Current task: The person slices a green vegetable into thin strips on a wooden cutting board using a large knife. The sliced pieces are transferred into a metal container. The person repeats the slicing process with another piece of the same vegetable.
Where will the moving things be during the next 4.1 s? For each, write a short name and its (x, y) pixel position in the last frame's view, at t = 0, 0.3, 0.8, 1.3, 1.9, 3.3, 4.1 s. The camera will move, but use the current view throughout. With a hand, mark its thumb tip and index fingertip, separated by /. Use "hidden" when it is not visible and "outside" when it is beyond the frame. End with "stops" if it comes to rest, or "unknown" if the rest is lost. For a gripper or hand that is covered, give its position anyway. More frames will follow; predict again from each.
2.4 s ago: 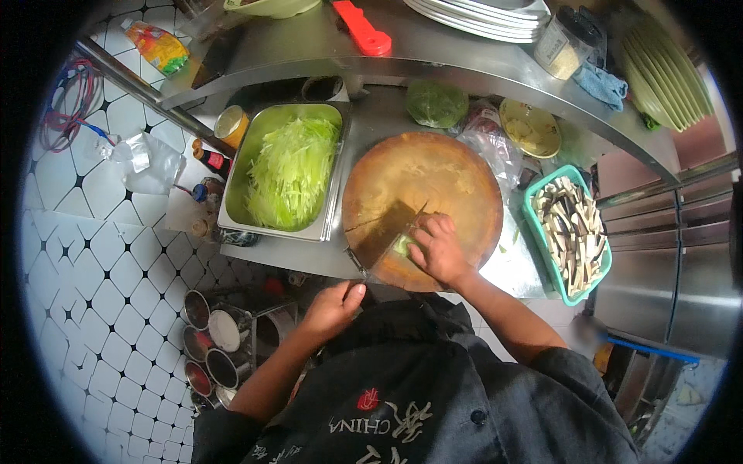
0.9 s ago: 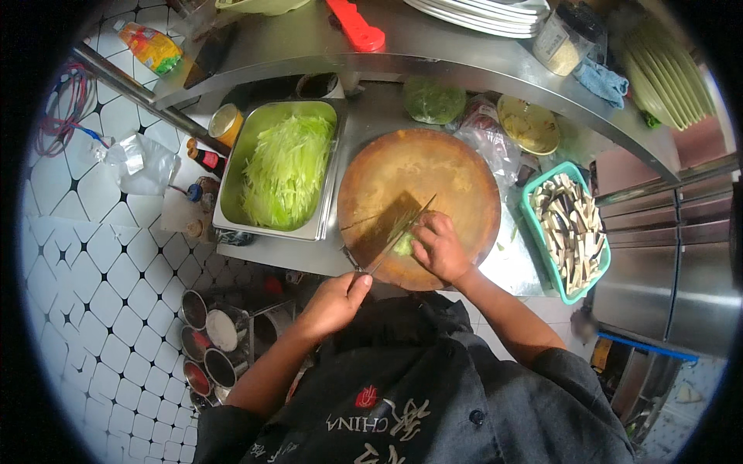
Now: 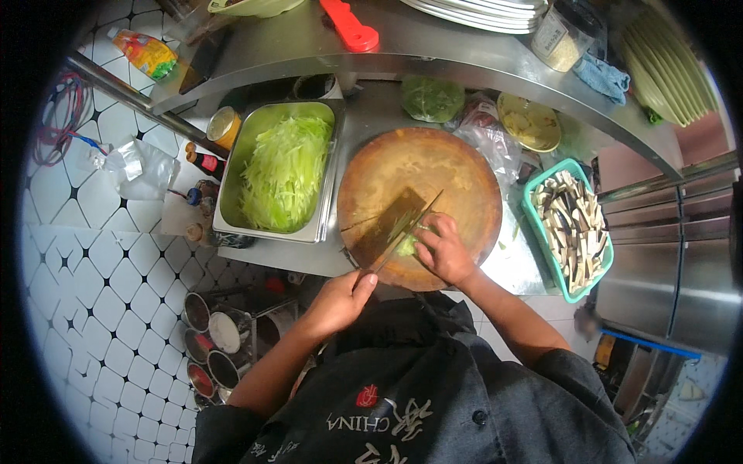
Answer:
large steel cleaver: (409, 230) (408, 232) (410, 235) (413, 231) (418, 231) (422, 231) (426, 234)
left hand: (375, 276)/(371, 277) (378, 275)/(370, 279) (380, 276)/(374, 277) (380, 275)/(375, 278) (387, 276)/(381, 277) stops
right hand: (419, 246)/(415, 230) (425, 247)/(419, 232) (430, 247)/(420, 232) (430, 246)/(420, 231) (430, 244)/(426, 233) (432, 248)/(428, 235) (435, 249)/(430, 236)

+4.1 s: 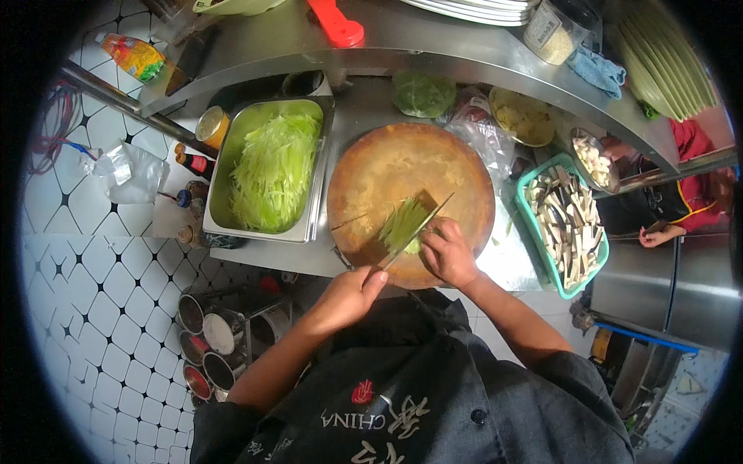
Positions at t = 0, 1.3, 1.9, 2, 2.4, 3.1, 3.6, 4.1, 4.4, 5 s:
large steel cleaver: (418, 231) (422, 231) (424, 236) (427, 234) (425, 235) (429, 239) (433, 238) (429, 238) (433, 240) (435, 241)
left hand: (383, 274)/(377, 276) (388, 276)/(380, 279) (387, 279)/(381, 278) (387, 280)/(381, 279) (391, 277)/(384, 275) (392, 278)/(385, 279) stops
right hand: (428, 246)/(422, 233) (434, 248)/(428, 235) (434, 244)/(432, 235) (435, 245)/(433, 235) (438, 249)/(436, 237) (438, 249)/(433, 237) (439, 250)/(436, 239) (439, 249)/(437, 238) (445, 250)/(441, 238) (445, 248)/(444, 239)

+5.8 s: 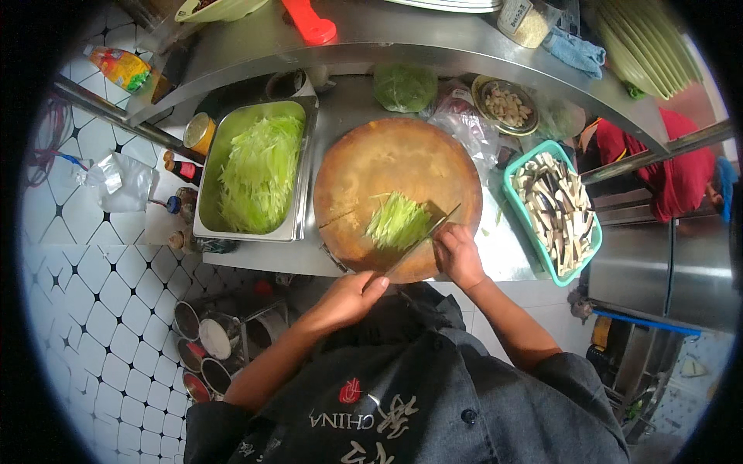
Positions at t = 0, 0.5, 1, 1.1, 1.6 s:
large steel cleaver: (423, 238) (421, 240) (409, 244) (397, 244) (347, 268)
left hand: (387, 279)/(378, 283) (384, 279)/(373, 291) (370, 291)/(356, 264) (359, 292)/(345, 259) (314, 316)/(299, 285)
right hand: (439, 244)/(437, 234) (439, 244)/(437, 237) (476, 231)/(472, 220) (460, 229)/(455, 215) (382, 219)/(374, 198)

